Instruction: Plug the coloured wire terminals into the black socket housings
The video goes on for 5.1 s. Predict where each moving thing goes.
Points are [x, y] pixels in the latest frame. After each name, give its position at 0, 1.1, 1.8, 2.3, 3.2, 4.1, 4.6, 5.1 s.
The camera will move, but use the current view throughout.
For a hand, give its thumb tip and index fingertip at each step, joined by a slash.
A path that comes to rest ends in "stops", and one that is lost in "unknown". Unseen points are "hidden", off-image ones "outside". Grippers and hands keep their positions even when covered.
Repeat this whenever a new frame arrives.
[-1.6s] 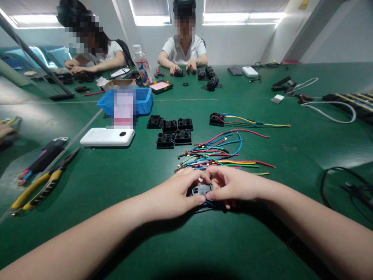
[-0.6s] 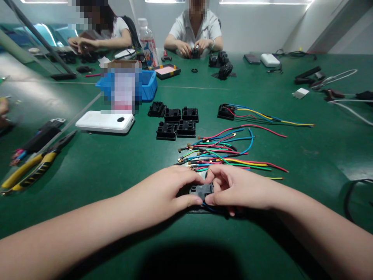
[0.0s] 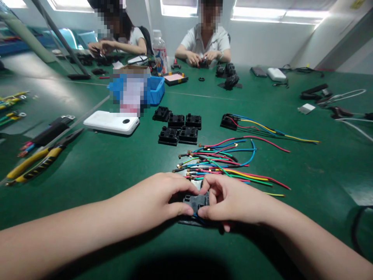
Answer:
left hand: [194, 211]/[204, 197] [193, 210]/[203, 198] [192, 210]/[201, 198] [194, 213]/[206, 198] [193, 211]/[195, 198] [195, 211]/[194, 200] [197, 209]/[196, 201] [202, 229]/[195, 204]

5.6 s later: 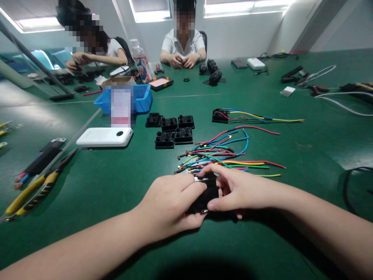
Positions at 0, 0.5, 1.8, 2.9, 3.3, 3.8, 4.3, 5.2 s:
black socket housing: [205, 194] [207, 186] [203, 187] [202, 187] [202, 186] [203, 187] [201, 195] [199, 204]
blue two-lead wire with terminals: [207, 205] [206, 198] [210, 200] [207, 200] [205, 199] [206, 199] [221, 212] [214, 216]
left hand: [202, 210]/[202, 196] [207, 205]/[209, 173] [205, 202]/[205, 178] [204, 200]/[205, 177] [202, 197]/[205, 176] [204, 199]/[206, 176] [201, 199]/[205, 188] [208, 209]/[207, 196]
right hand: [207, 212]/[200, 184] [208, 207]/[204, 195] [213, 200]/[202, 185] [210, 200]/[201, 187] [208, 200]/[202, 186] [209, 201]/[204, 188] [210, 208]/[206, 186] [210, 215]/[203, 193]

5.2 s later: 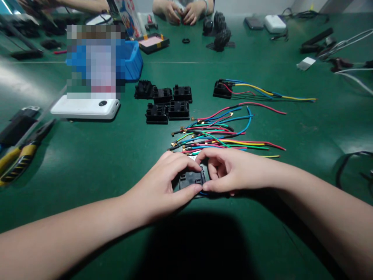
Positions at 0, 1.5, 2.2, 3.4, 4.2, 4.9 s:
blue two-lead wire with terminals: [205, 194] [214, 193] [213, 194] [222, 197] [220, 197] [224, 197]
blue wire with terminal: [240, 133] [240, 133] [240, 133] [244, 130] [246, 113] [264, 119]
bunch of coloured wires: [220, 136] [220, 136] [208, 141] [213, 135] stops
left hand: [200, 187]/[200, 174] [195, 190]/[197, 177] [195, 192]/[196, 179] [190, 186]/[200, 175] [190, 186]/[199, 174] [184, 172]/[187, 172]
right hand: [202, 193]/[196, 172] [213, 142]/[207, 135] [210, 145]/[210, 145] [259, 118]/[251, 120] [226, 139]/[224, 140] [234, 132]/[232, 135]

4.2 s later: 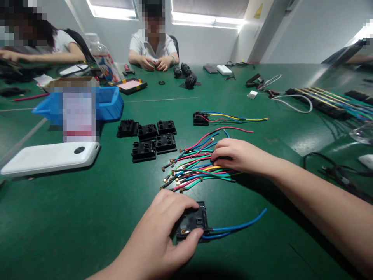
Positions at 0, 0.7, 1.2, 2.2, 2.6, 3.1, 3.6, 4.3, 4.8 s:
blue two-lead wire with terminals: [227, 230] [231, 231] [222, 239] [222, 239] [213, 242] stops
blue wire with terminal: [226, 138] [241, 142] [217, 168] [195, 211] [198, 221] [199, 225] [200, 228] [199, 227] [198, 231]
bunch of coloured wires: [203, 165] [204, 166] [204, 169] [212, 169] stops
left hand: [193, 226]/[200, 209] [185, 211]/[188, 211] [172, 189]/[170, 186] [181, 207]/[186, 206] [182, 215]/[189, 211] [183, 217]/[191, 213] [181, 222]/[193, 212] [184, 221]/[193, 209] [184, 220]/[194, 211]
right hand: [215, 163]/[213, 164] [220, 156]/[220, 160] [225, 168]/[225, 171] [223, 214]/[202, 204] [225, 220]/[206, 217] [225, 224]/[208, 222] [227, 226]/[209, 224] [226, 223]/[209, 220] [226, 224]/[209, 219]

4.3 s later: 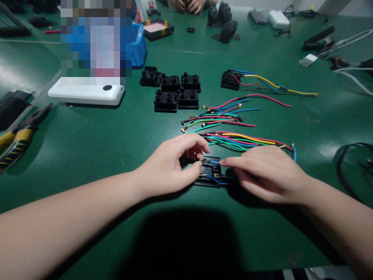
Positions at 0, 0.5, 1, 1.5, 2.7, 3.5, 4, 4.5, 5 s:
left hand: [197, 163]/[209, 155] [198, 162]/[209, 157] [200, 161]/[208, 157] [201, 160]/[208, 157] [201, 161]/[210, 159] [203, 154]/[210, 156] [204, 157]/[209, 158] stops
right hand: [237, 174]/[221, 168] [238, 175]/[221, 167] [239, 172]/[221, 167] [238, 172]/[221, 166] [239, 174]/[220, 168] [228, 178]/[219, 169] stops

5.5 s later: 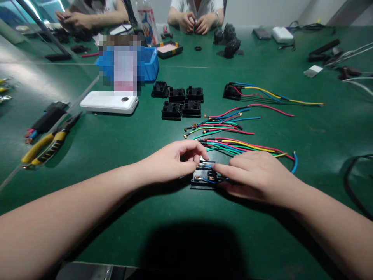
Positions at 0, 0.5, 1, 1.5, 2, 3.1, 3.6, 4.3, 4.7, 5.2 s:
blue two-lead wire with terminals: [215, 183] [219, 182] [220, 184] [220, 184] [224, 180] [214, 183] [225, 181] [217, 186] [218, 186] [220, 188]
blue wire with terminal: [209, 168] [210, 168] [209, 170] [210, 170] [213, 166] [216, 169] [215, 174] [220, 178] [221, 177] [224, 181]
left hand: [201, 166]/[207, 162] [198, 168]/[204, 161] [205, 167]/[207, 166] [204, 165]/[206, 169] [202, 167]/[206, 165] [205, 169]/[207, 161] [206, 174]/[212, 162] [204, 178]/[213, 163] [203, 177]/[212, 163] [204, 182]/[214, 164]
right hand: [224, 181]/[217, 173] [223, 184]/[215, 175] [223, 187]/[214, 177] [223, 185]/[215, 177] [224, 183]/[218, 172] [224, 183]/[222, 175] [228, 177]/[219, 172] [224, 184]/[227, 181] [223, 183]/[227, 181] [223, 186]/[233, 186]

